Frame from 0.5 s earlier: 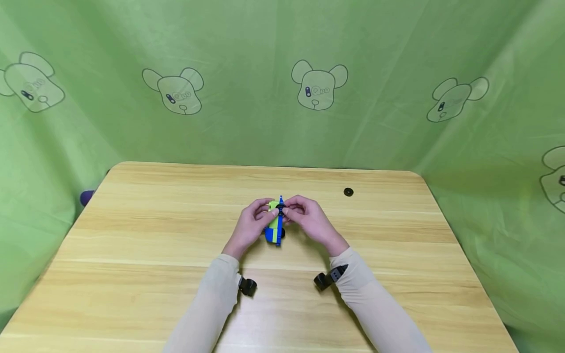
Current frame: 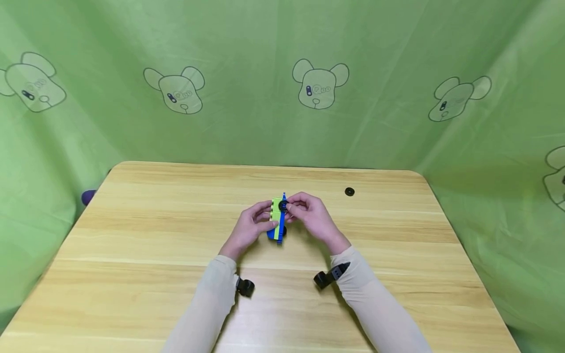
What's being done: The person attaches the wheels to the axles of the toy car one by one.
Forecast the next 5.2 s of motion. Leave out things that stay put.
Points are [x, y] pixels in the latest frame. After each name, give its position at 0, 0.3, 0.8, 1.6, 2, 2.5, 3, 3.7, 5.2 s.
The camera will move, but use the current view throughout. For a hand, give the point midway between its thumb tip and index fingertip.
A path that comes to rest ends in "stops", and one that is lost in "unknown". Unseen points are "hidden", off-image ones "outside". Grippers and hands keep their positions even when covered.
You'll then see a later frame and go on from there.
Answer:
black toy wheel: [350, 191] [350, 191] [350, 191] [350, 191] [350, 191] [350, 192] [350, 191] [352, 193] [338, 206]
right hand: [300, 205] [302, 204] [307, 202] [362, 194] [364, 191] [362, 191] [360, 190] [364, 193] [350, 206]

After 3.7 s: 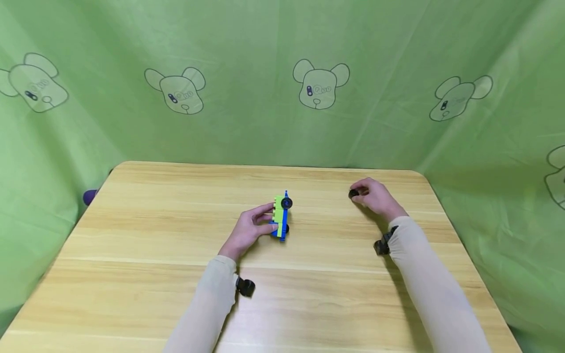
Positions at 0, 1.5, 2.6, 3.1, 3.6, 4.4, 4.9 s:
black toy wheel: [353, 193] [339, 206] [322, 217] [312, 222] [300, 226] [290, 227] [286, 227]
right hand: [365, 193] [350, 206] [333, 217] [324, 222] [311, 226] [301, 227] [298, 227]

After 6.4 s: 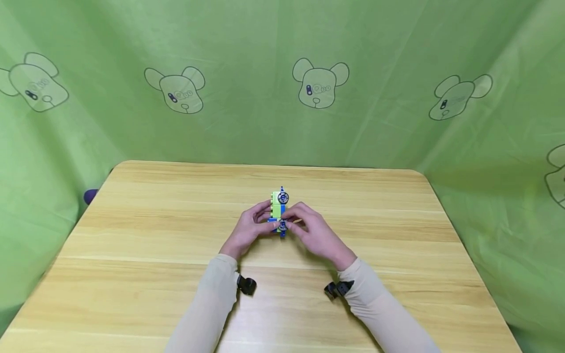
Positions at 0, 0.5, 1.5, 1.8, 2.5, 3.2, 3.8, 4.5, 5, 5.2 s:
black toy wheel: [282, 226] [282, 224] [283, 226] [283, 226] [282, 226] [283, 228] [280, 230] [275, 232] [270, 229] [269, 225]
black toy wheel: [283, 197] [282, 196] [283, 196] [284, 198] [285, 198] [292, 202] [295, 207] [298, 216] [296, 224] [296, 221]
right hand: [297, 220] [299, 220] [299, 222] [300, 223] [300, 224] [309, 209] [313, 202] [312, 202] [310, 209] [311, 208]

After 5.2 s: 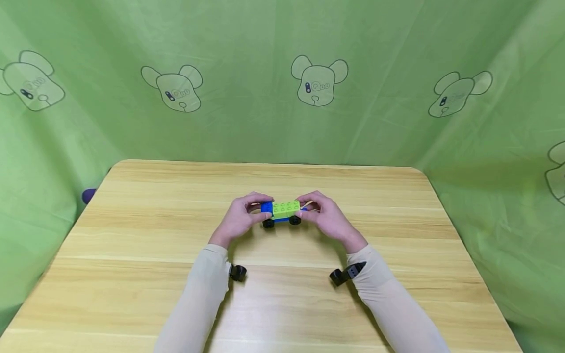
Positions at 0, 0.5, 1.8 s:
green and blue toy car: [282, 211] [284, 206] [280, 184]
black toy wheel: [268, 224] [270, 217] [268, 192]
black toy wheel: [295, 220] [297, 217] [290, 194]
left hand: [286, 207] [282, 204] [279, 182]
right hand: [310, 207] [313, 204] [308, 183]

